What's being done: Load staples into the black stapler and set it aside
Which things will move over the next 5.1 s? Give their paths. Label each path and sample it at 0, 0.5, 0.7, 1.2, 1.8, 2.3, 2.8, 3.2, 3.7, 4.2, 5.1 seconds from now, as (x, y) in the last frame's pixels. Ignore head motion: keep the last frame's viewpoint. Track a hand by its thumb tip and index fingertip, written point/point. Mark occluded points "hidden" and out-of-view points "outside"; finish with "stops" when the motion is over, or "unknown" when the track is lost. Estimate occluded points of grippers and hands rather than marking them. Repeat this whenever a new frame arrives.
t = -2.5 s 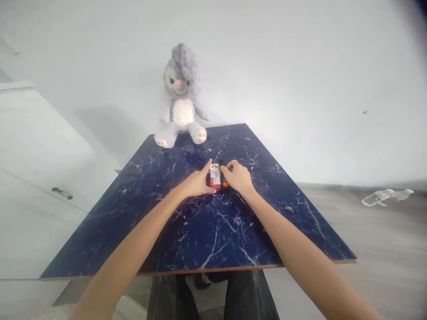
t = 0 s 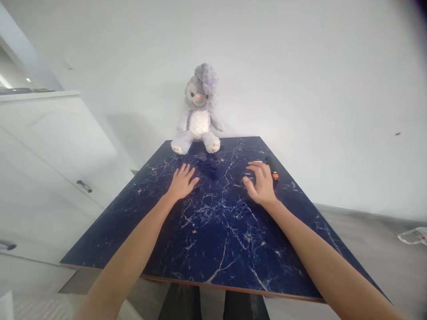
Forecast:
black stapler with orange button: (272, 170) (272, 170) (272, 170) (272, 170) (238, 170) (180, 174) (178, 174) (180, 175) (180, 174) (177, 175) (168, 176)
small white box with black picture: (258, 165) (254, 166) (254, 166) (241, 167) (227, 167) (176, 169) stops
red and white staple box: (262, 173) (260, 175) (260, 175) (246, 175) (232, 176) (168, 177) (168, 174) (167, 175) (156, 169) (162, 165) (171, 167)
left hand: (197, 178)/(195, 169) (200, 182)/(200, 176) (203, 182)/(204, 185) (207, 190)/(196, 197) (194, 184)/(187, 193) (161, 172)/(164, 171) (169, 177)/(165, 167) (169, 177)/(166, 170) (154, 169)/(155, 167) (158, 167)/(160, 164) (168, 171)/(171, 165)
right hand: (246, 176)/(246, 167) (226, 194)/(225, 179) (226, 194)/(224, 181) (242, 175)/(241, 164) (238, 170)/(242, 177) (189, 172)/(191, 165) (185, 178)/(187, 170) (199, 172)/(195, 168) (202, 167)/(201, 166) (203, 162)/(202, 161) (181, 161)/(180, 161)

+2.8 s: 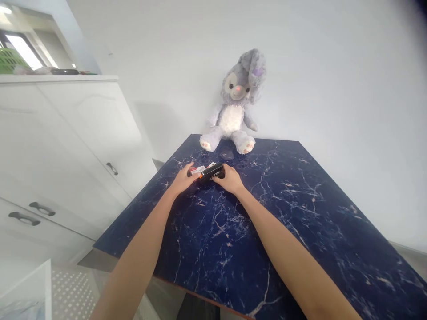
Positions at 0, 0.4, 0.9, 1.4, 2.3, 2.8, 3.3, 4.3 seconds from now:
red and white staple box: (197, 171) (196, 171) (186, 163) (195, 160) (208, 164) (212, 169) (207, 163) (206, 162)
left hand: (199, 174)/(194, 162) (198, 173)/(194, 165) (185, 163)/(184, 160) (191, 162)/(192, 159) (203, 169)/(205, 162) (208, 169)/(209, 163) (203, 166)/(204, 160) (202, 163)/(204, 160)
right hand: (215, 177)/(218, 169) (232, 173)/(226, 168) (236, 169)/(234, 166) (239, 163)/(237, 162) (218, 159)/(215, 158) (221, 159)/(221, 162) (218, 162)/(215, 157) (211, 166)/(209, 158)

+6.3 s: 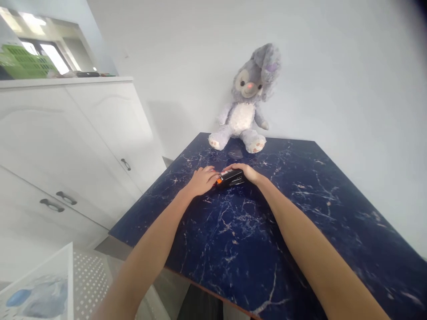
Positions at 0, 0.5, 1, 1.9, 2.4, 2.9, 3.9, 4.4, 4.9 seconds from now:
black stapler with orange button: (231, 179) (252, 205) (250, 203) (247, 201) (246, 204) (259, 199) (261, 199) (261, 197) (283, 204)
small white box with black picture: (226, 172) (261, 194) (301, 222) (280, 227) (281, 230) (284, 232) stops
red and white staple box: (217, 183) (230, 207) (251, 242) stops
red and white staple box: hidden (229, 199) (237, 192) hidden hidden hidden hidden (230, 201) (254, 201)
left hand: (218, 177)/(221, 176) (252, 236)/(269, 228) (236, 192)/(235, 185) (238, 207)/(249, 195) (233, 207)/(240, 189) (247, 203)/(248, 193) (240, 198)/(243, 191) (227, 208)/(229, 192) (246, 196)/(238, 189)
right hand: (232, 167)/(225, 171) (269, 200)/(259, 191) (288, 224)/(283, 211) (270, 235)/(267, 219) (272, 222)/(275, 219) (274, 207)/(281, 211) (289, 210)/(289, 207) (285, 208)/(281, 203) (277, 215)/(275, 198)

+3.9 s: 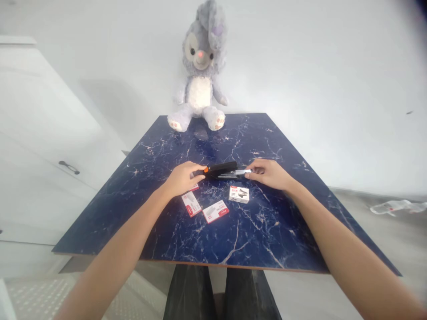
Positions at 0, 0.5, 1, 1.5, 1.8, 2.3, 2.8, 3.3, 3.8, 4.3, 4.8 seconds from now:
red and white staple box: (216, 211) (216, 211) (216, 211) (215, 211) (222, 185) (227, 174) (222, 178) (209, 171) (213, 173) (215, 175) (213, 165)
red and white staple box: hidden (190, 178) (205, 172) (194, 184) (198, 188) stops
left hand: (203, 174)/(206, 167) (191, 186)/(193, 172) (205, 170)/(198, 165) (199, 174)/(190, 180) (206, 169)/(209, 170) (217, 185)/(221, 172) (214, 180)/(218, 172) (201, 167)/(205, 165) (203, 169)/(208, 166) (207, 171)/(211, 167) (204, 168)/(208, 160)
right hand: (245, 175)/(246, 172) (242, 174)/(239, 170) (232, 181)/(229, 166) (222, 214)/(217, 207) (224, 198)/(223, 184) (231, 176)/(233, 175) (226, 186)/(226, 170) (230, 184)/(227, 168) (234, 180)/(230, 178) (232, 178)/(228, 177) (238, 167)/(242, 170)

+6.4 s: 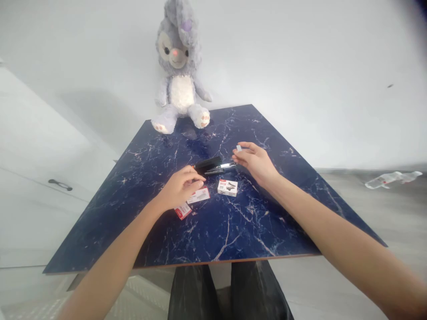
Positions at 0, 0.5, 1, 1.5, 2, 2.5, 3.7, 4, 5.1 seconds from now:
silver strip of staples: (239, 148) (236, 157) (226, 161) (227, 166) (225, 167) (225, 166) (224, 167) (224, 167) hidden
left hand: (202, 183)/(205, 182) (191, 172)/(196, 170) (192, 172)/(196, 167) (193, 174)/(195, 161) (195, 176)/(198, 163) (195, 177)/(199, 164) (195, 177)/(199, 164) (195, 177)/(199, 164) (193, 180)/(194, 166)
right hand: (235, 151)/(238, 146) (235, 156)/(234, 151) (231, 161)/(229, 161) (232, 165)/(227, 161) (231, 165)/(227, 165) (232, 163)/(228, 164) (231, 165)/(227, 167) (231, 166)/(227, 168) (226, 177)/(222, 149)

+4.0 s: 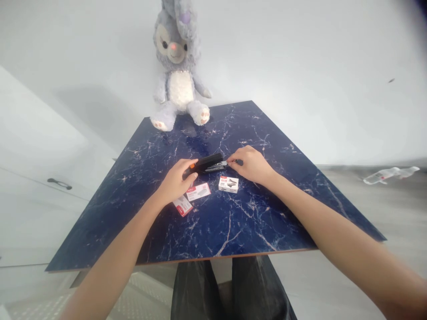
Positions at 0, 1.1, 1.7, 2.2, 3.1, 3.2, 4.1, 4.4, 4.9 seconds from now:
black stapler with orange button: (207, 164) (208, 164) (213, 168) (212, 170) (210, 174) stops
red and white staple box: (183, 205) (183, 205) (183, 205) (183, 205) (183, 205) (183, 205) (183, 205) (183, 205) (184, 184)
red and white staple box: (187, 186) (187, 186) (187, 186) (187, 186) (187, 186) (189, 185) (202, 182) stops
left hand: (195, 173)/(200, 161) (193, 176)/(194, 162) (203, 187)/(209, 177) (193, 195)/(199, 184) (195, 189)/(194, 164) unknown
right hand: (231, 162)/(228, 164) (227, 173)/(222, 145) (224, 181)/(215, 152) (221, 172)/(213, 153) (214, 190)/(207, 166) (213, 191)/(207, 165) stops

